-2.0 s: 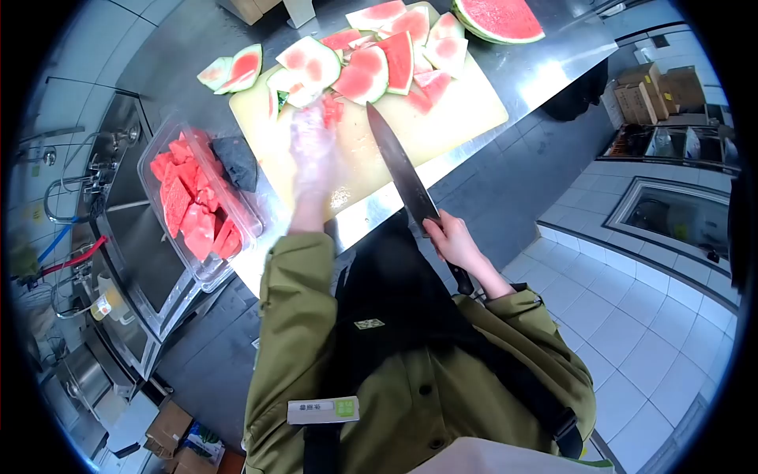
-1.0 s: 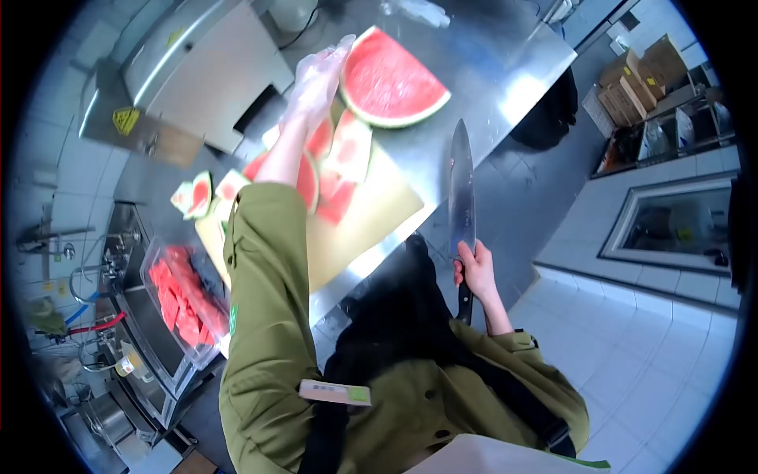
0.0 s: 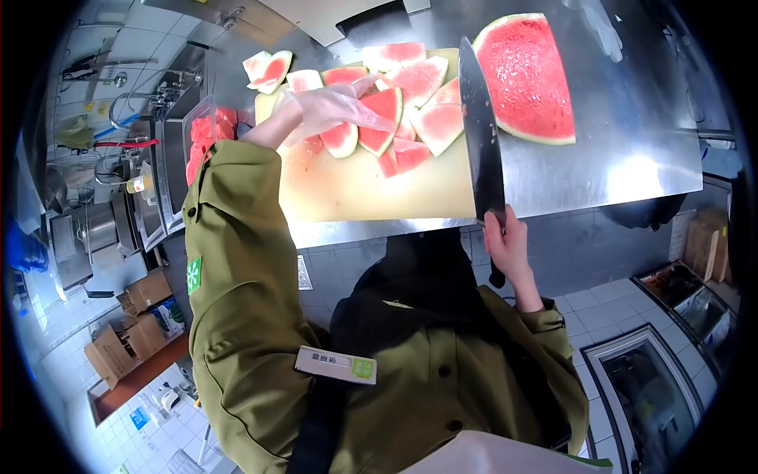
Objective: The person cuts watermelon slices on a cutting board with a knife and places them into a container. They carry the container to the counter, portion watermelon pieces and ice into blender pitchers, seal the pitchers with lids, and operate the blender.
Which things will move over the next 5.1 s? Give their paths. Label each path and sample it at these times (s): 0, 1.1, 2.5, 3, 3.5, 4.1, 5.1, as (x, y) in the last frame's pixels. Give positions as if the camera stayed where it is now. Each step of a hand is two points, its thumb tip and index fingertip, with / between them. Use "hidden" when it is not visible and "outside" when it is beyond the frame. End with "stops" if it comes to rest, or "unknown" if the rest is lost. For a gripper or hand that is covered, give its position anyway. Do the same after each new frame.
large black-handled knife: (486, 160) (381, 201) (284, 187) (298, 158) (309, 165) (306, 186) (344, 164)
watermelon slice: (379, 121) (291, 123) (286, 183) (270, 183) (274, 187) (279, 183) (290, 189)
curved piece of watermelon rind: hidden hidden (301, 174) (334, 135) stops
left hand: (380, 117)/(382, 99) (251, 120)/(270, 103) (274, 186)/(264, 177) (259, 202)/(251, 189) (264, 194)/(259, 173) (286, 204)/(275, 190) (296, 188)/(280, 175)
right hand: (488, 214)/(492, 221) (404, 254)/(413, 252) (315, 221)/(315, 223) (327, 197)/(331, 191) (327, 186)/(337, 181) (348, 208)/(342, 197) (364, 183)/(368, 178)

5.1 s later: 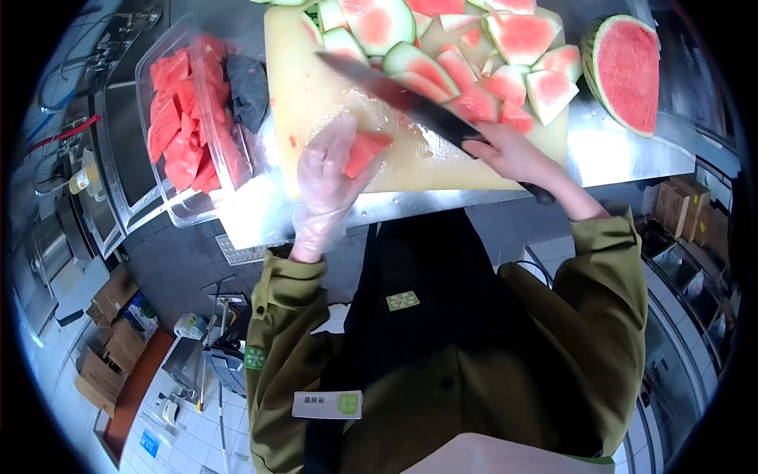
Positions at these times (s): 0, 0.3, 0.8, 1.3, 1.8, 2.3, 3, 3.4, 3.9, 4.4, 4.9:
large black-handled knife: (426, 115) (436, 103) (412, 137) (410, 172) (427, 202) (340, 158) (361, 101) (361, 101) (361, 101) (361, 101) hidden
clear container of watermelon pieces: (193, 121) (193, 121) (193, 121) (193, 121) (193, 121) (193, 121) (193, 121) (193, 121) (185, 126) (155, 166) (142, 296)
watermelon slice: (365, 152) (340, 135) (328, 151) (328, 151) (312, 125) (140, 177) hidden hidden hidden hidden hidden
left hand: (375, 150)/(356, 129) (339, 143)/(298, 121) (290, 188)/(294, 189) (299, 203)/(277, 180) (314, 107)/(306, 88) (143, 187)/(135, 162) (439, 90)/(448, 69) (274, 196)/(285, 137) (121, 152)/(154, 119) (112, 198)/(119, 184) (143, 323)/(140, 315)
right hand: (473, 147)/(470, 138) (496, 161)/(499, 152) (488, 192)/(494, 191) (472, 223)/(481, 222) (450, 250)/(454, 254) (388, 234)/(389, 211) (446, 84)/(457, 82) (563, 22)/(568, 19) (204, 120)/(206, 118) (157, 164)/(157, 150) (121, 292)/(122, 292)

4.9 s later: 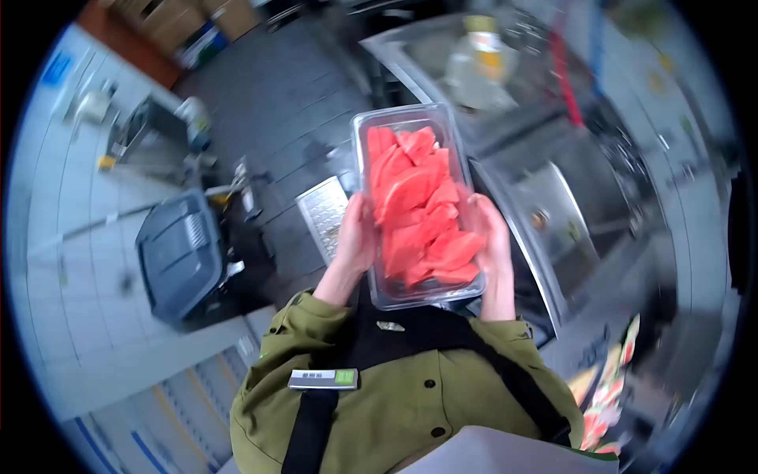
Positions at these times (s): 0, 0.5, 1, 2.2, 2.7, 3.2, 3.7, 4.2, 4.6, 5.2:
clear container of watermelon pieces: (417, 207) (258, 55) (188, 26) (128, 54) (92, 108) (70, 154) (69, 199) (60, 273) (76, 332) (120, 435)
left hand: (361, 198)/(378, 193) (230, 66)/(238, 60) (171, 38)/(178, 33) (124, 64)/(124, 63) (90, 115)/(90, 114) (70, 160)/(70, 160) (69, 199)/(68, 200) (62, 277)/(61, 278) (77, 336)/(78, 337) (118, 437)/(120, 439)
right hand: (477, 206)/(469, 201) (281, 29)/(277, 33) (198, 9)/(197, 13) (130, 45)/(129, 47) (90, 104)/(90, 105) (66, 152)/(66, 153) (67, 204)/(67, 203) (55, 273)/(56, 275) (72, 333)/(73, 334) (117, 437)/(119, 437)

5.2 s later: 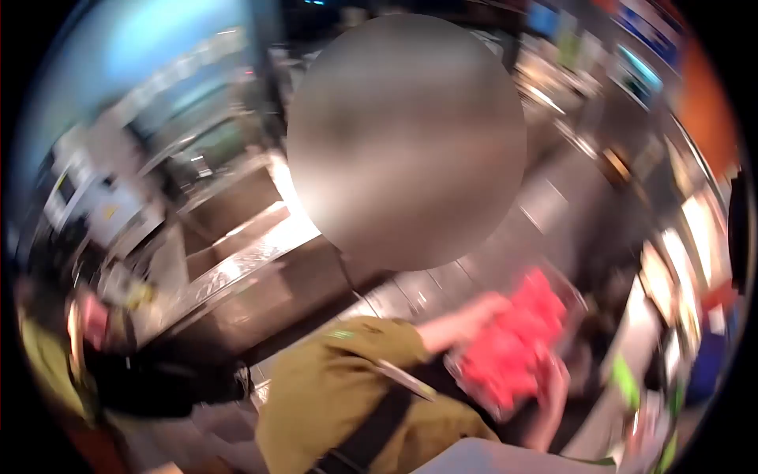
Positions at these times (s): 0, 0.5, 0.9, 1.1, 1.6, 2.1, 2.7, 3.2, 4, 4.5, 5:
clear container of watermelon pieces: (515, 344) (521, 212) (567, 181) (587, 173) (609, 138) (587, 99) (566, 90) stops
left hand: (509, 324)/(517, 317) (510, 181)/(510, 183) (558, 143)/(562, 145) (583, 141)/(585, 144) (605, 118)/(604, 120) (587, 87)/(587, 88) (562, 78)/(561, 79) (591, 77)/(588, 75) (583, 192)/(581, 196) (606, 253)/(606, 253) (545, 342)/(541, 342)
right hand: (549, 356)/(543, 353) (551, 222)/(551, 224) (582, 180)/(581, 185) (606, 171)/(603, 173) (620, 134)/(619, 135) (599, 98)/(599, 99) (585, 89)/(582, 89) (602, 90)/(601, 91) (595, 108)/(592, 111) (666, 128)/(678, 127) (695, 184)/(710, 180)

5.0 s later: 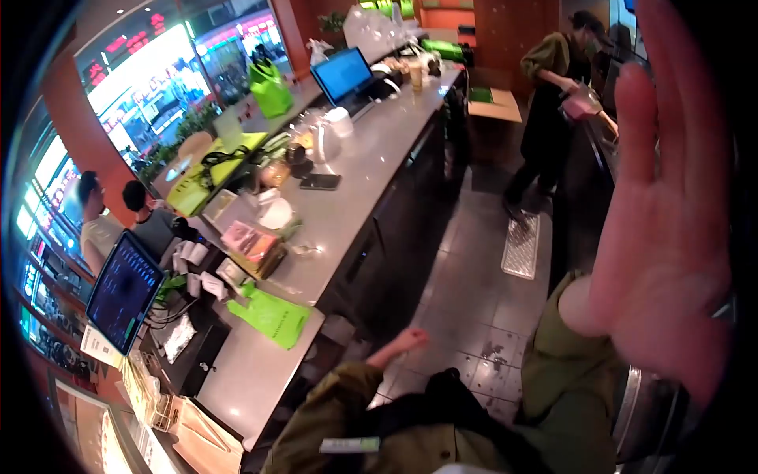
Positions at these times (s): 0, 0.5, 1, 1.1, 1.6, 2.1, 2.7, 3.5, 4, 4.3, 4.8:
clear blender pitcher: hidden hidden hidden hidden hidden hidden hidden (633, 150) (659, 229) (649, 456) hidden
left hand: (425, 336)/(427, 337) (419, 139)/(417, 150) (388, 93)/(387, 94) (383, 94)/(381, 95) (363, 79)/(362, 78) (368, 78)/(368, 76) (442, 78)/(443, 76) (623, 142)/(626, 141) (663, 223)/(665, 224) (670, 417)/(672, 420) unknown
right hand: (576, 373)/(624, 284) (445, 131)/(443, 127) (499, 143)/(500, 147) (488, 134)/(488, 136) (456, 112)/(456, 112) (459, 115)/(459, 117) (479, 121)/(482, 124) (568, 251)/(568, 257) (383, 429)/(376, 427) unknown

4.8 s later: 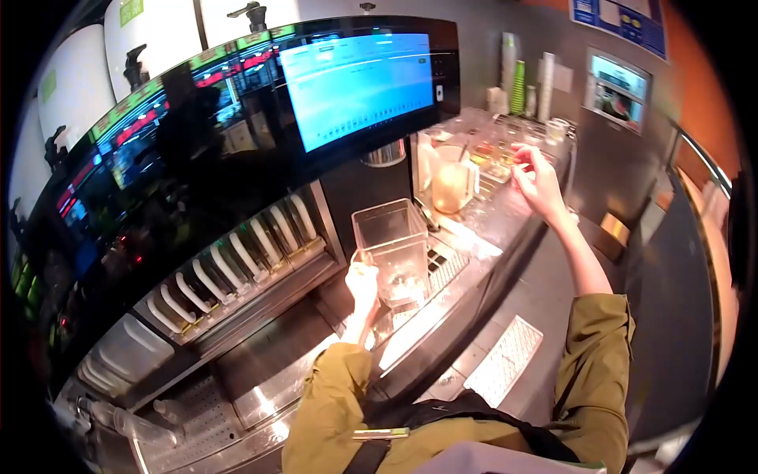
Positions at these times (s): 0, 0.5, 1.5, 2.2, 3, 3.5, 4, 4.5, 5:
clear blender pitcher: (392, 249) (398, 214) (394, 214) (394, 214) (384, 228) (487, 207) (550, 125) stops
left hand: (371, 270)/(368, 269) (395, 238)/(391, 236) (393, 237)/(390, 242) (397, 241)/(384, 240) (363, 231)/(358, 228) (499, 205)/(493, 206) (563, 114)/(551, 119) (562, 124)/(556, 128) (562, 125)/(556, 130)
right hand: (514, 169)/(516, 159) (434, 90)/(443, 86) (469, 239)/(462, 235) (483, 262)/(482, 249) (572, 304)/(574, 306) (603, 221)/(604, 224) (551, 149)/(548, 148) (549, 152)/(545, 150) (543, 152)/(542, 152)

